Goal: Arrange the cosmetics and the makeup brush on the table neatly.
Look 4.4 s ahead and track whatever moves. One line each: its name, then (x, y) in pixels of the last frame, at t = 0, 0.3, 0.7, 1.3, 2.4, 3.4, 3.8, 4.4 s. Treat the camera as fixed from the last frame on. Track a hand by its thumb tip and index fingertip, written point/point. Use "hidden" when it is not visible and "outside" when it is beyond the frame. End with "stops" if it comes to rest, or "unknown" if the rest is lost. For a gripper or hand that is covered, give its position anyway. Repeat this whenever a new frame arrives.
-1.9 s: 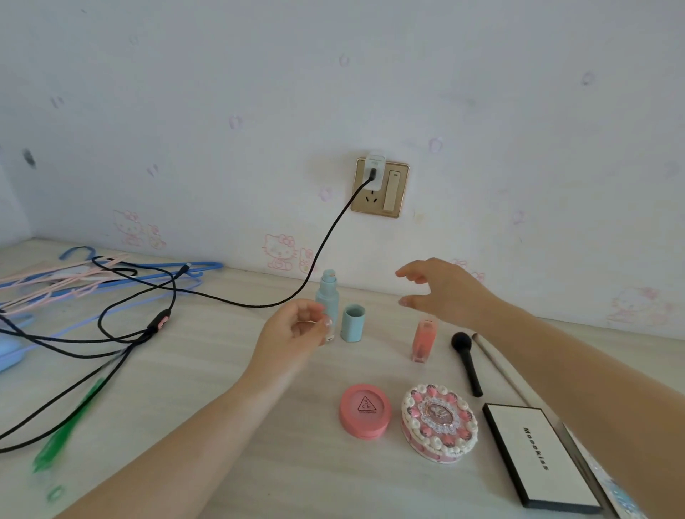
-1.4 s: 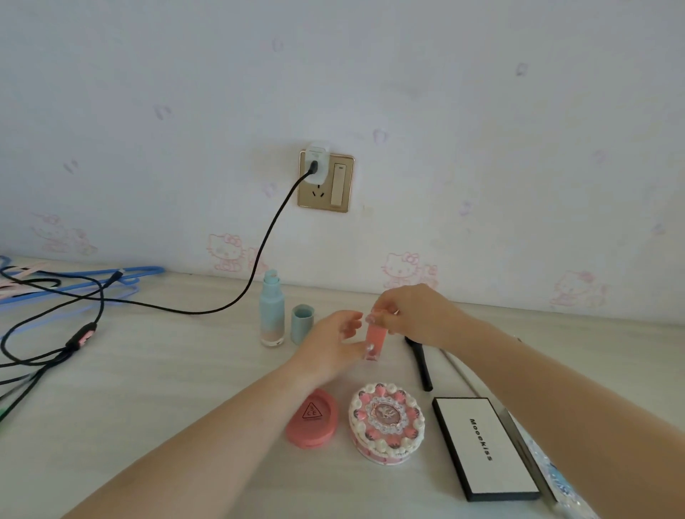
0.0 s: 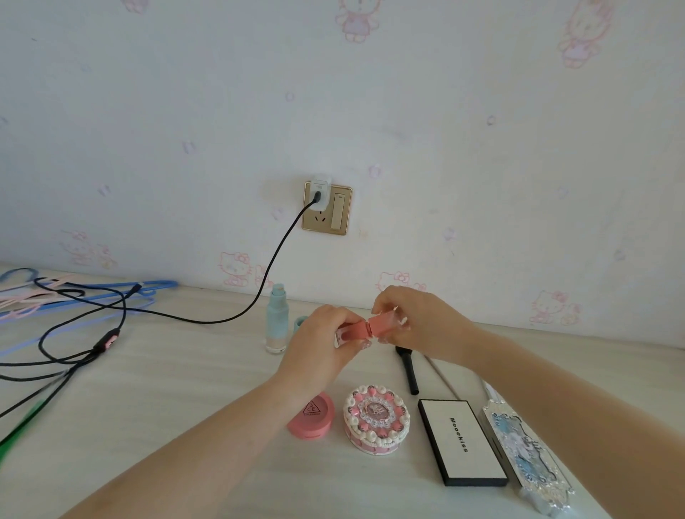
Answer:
coral lip tint applicator cap: (383, 322) (381, 329) (389, 329) (400, 328) (370, 345) stops
black powder brush: (409, 367) (409, 367) (409, 367) (409, 367) (409, 367) (409, 367) (437, 370) (431, 370)
left hand: (367, 340)/(367, 326) (367, 342)/(367, 327) (361, 344)/(361, 331) (361, 343)/(359, 333) (357, 345)/(350, 332) (398, 358)/(412, 353) (412, 355)/(428, 355) (423, 377)/(427, 363)
right hand: (375, 339)/(371, 314) (371, 308)/(388, 342) (381, 339)/(372, 321) (395, 341)/(391, 331) (364, 350)/(368, 324) (399, 369)/(418, 338) (439, 370)/(442, 336) (446, 379)/(447, 367)

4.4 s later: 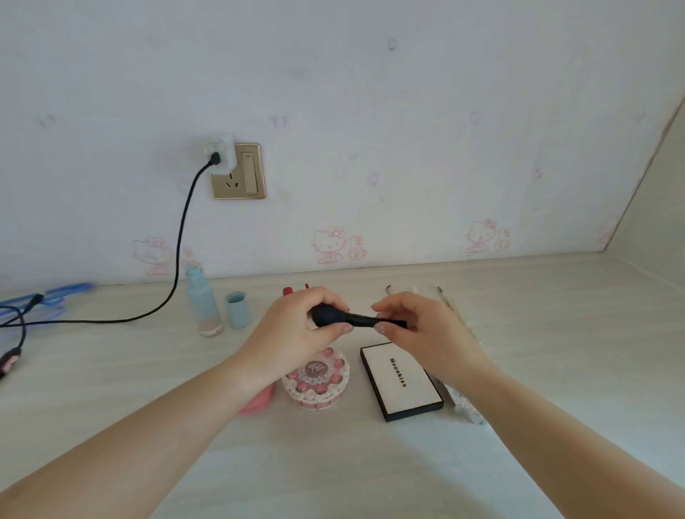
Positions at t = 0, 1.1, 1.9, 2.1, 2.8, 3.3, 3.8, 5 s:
black powder brush: (356, 319) (155, 379) (144, 384) stops
thin pale pink eyeshadow brush: (390, 291) (390, 291) (390, 291) (390, 291) (396, 314) (392, 311) (417, 293) (115, 422)
left hand: (351, 327)/(351, 313) (138, 387)/(139, 377) (273, 331)/(280, 315) (352, 315)/(359, 305) (392, 312)/(396, 302) (390, 306)/(392, 302) (405, 295)/(406, 291) (88, 428)/(87, 427)
right hand: (375, 324)/(372, 313) (187, 370)/(188, 362) (337, 314)/(328, 310) (404, 312)/(397, 305) (393, 319)/(403, 319) (400, 309)/(402, 307) (428, 299)/(430, 300) (191, 396)/(194, 392)

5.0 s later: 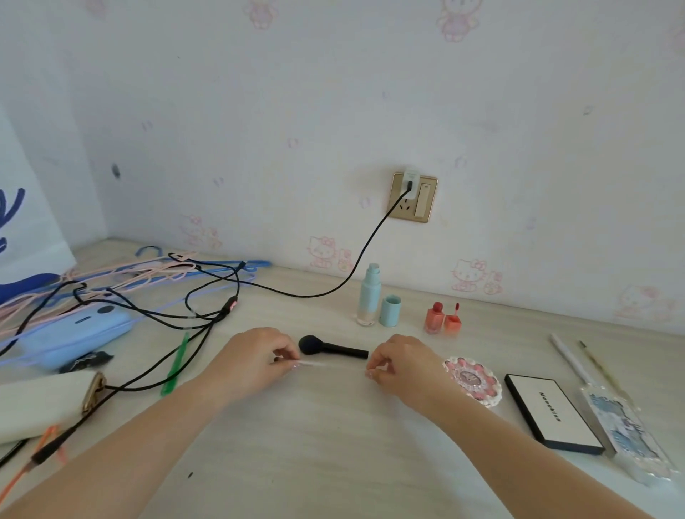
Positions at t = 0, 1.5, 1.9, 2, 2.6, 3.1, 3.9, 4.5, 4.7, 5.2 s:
thin pale pink eyeshadow brush: (326, 365) hidden hidden hidden hidden (360, 381) stops
silver makeup pen: (570, 358) (570, 358) (570, 355) (567, 355) (558, 323) (529, 307) (409, 343) (397, 346) (398, 354) (391, 357)
silver pen cap: (585, 378) (585, 378) (577, 378) (577, 373) (578, 340) (542, 354) (457, 342) (445, 347) (438, 360) (433, 363)
left hand: (300, 364)/(300, 363) (553, 345)/(557, 337) (552, 351)/(570, 336) (555, 351)/(568, 342) (566, 328)/(561, 316) (543, 321)/(539, 326) (421, 350)/(418, 344) (408, 351)/(406, 344) (412, 359)/(410, 350) (404, 363)/(404, 354)
right hand: (366, 366)/(366, 364) (603, 356)/(604, 349) (570, 357)/(576, 355) (566, 357)/(572, 354) (573, 339)/(572, 338) (528, 333)/(530, 336) (433, 342)/(445, 353) (428, 359)/(430, 319) (426, 335)/(427, 367) (425, 341)/(429, 369)

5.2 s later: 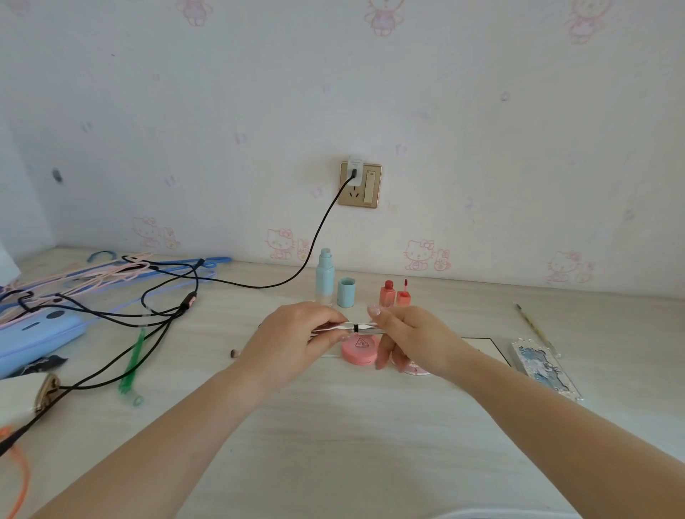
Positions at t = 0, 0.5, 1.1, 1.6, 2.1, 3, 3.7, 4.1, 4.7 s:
silver makeup pen: (335, 327) (302, 346) (259, 375) (261, 372) stops
silver pen cap: (372, 329) (358, 343) (314, 373) (311, 371) (310, 377) stops
slim yellow makeup tool: (536, 329) (536, 329) (536, 329) (536, 329) (536, 329) (536, 329) (540, 328) (541, 296) (376, 349)
left hand: (347, 332)/(348, 325) (310, 349)/(317, 344) (260, 381)/(263, 371) (262, 376)/(265, 360) (268, 367)/(273, 343) (499, 313)/(500, 305) (531, 327)/(526, 322) (521, 297)/(515, 296) (355, 348)/(360, 346)
right hand: (364, 310)/(371, 336) (348, 349)/(349, 346) (304, 378)/(306, 372) (304, 373)/(306, 365) (307, 374)/(309, 355) (558, 316)/(558, 306) (546, 333)/(548, 334) (546, 308)/(546, 303) (397, 355)/(379, 351)

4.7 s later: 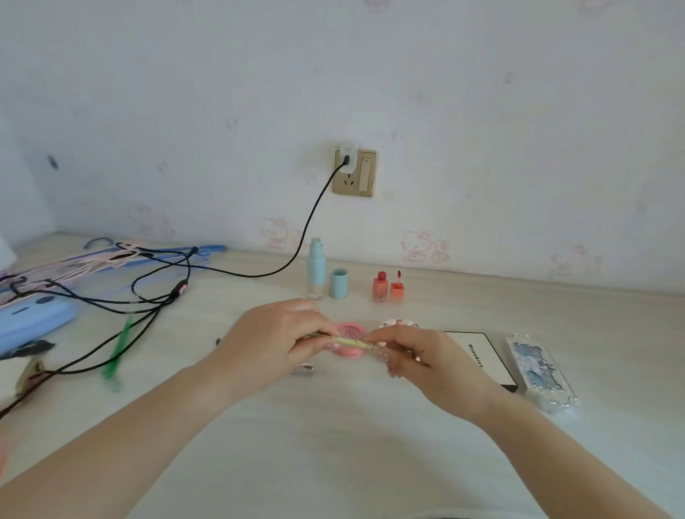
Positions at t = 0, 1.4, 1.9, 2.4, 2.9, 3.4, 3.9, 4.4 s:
slim yellow makeup tool: (351, 342) (224, 386) (221, 388) (243, 378) stops
round pink blush compact: (349, 338) (349, 338) (349, 338) (349, 338) (347, 337) (359, 297) (386, 271) (424, 295)
left hand: (334, 340)/(340, 338) (221, 383)/(234, 371) (223, 383)/(238, 368) (254, 353)/(261, 341) (350, 350)/(341, 333) (353, 306)/(350, 285) (399, 269)/(412, 270) (429, 276)/(440, 280)
right hand: (378, 349)/(356, 344) (269, 388)/(274, 379) (269, 390)/(273, 382) (332, 337)/(334, 297) (348, 353)/(351, 304) (360, 302)/(359, 289) (403, 277)/(398, 289) (426, 282)/(435, 290)

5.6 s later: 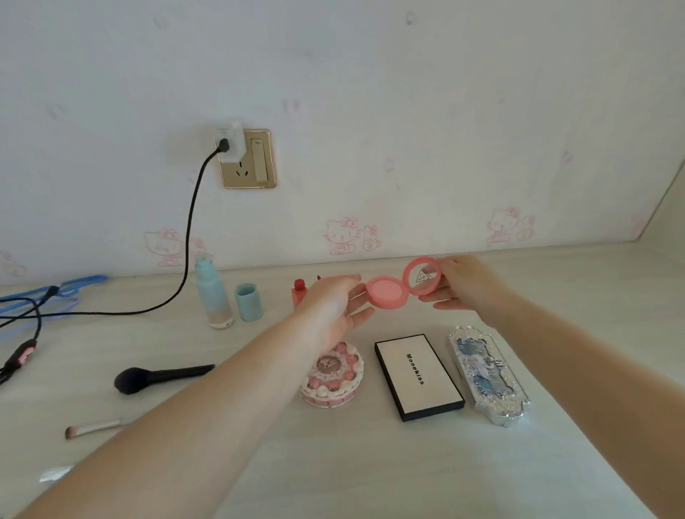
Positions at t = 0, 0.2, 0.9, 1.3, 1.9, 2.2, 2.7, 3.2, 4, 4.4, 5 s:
cake-shaped powder compact: (332, 375) (332, 375) (332, 375) (332, 375) (328, 370) (325, 341) (316, 334) (331, 346) (448, 322) (492, 292) (469, 294)
left hand: (357, 282)/(364, 278) (365, 278)/(371, 273) (379, 284)/(380, 287) (319, 300)/(324, 297) (336, 404)/(317, 333) (323, 359)/(306, 308) (269, 313)/(339, 302) (295, 312)/(362, 321) (413, 299)/(439, 313) (473, 287)/(474, 287) (473, 299)/(465, 298)
right hand: (435, 264)/(421, 273) (428, 272)/(416, 279) (423, 273)/(417, 286) (426, 271)/(422, 278) (321, 403)/(308, 349) (308, 353)/(314, 315) (291, 370)/(304, 286) (306, 357)/(317, 301) (526, 268)/(502, 291) (560, 249)/(541, 269) (524, 253)/(510, 270)

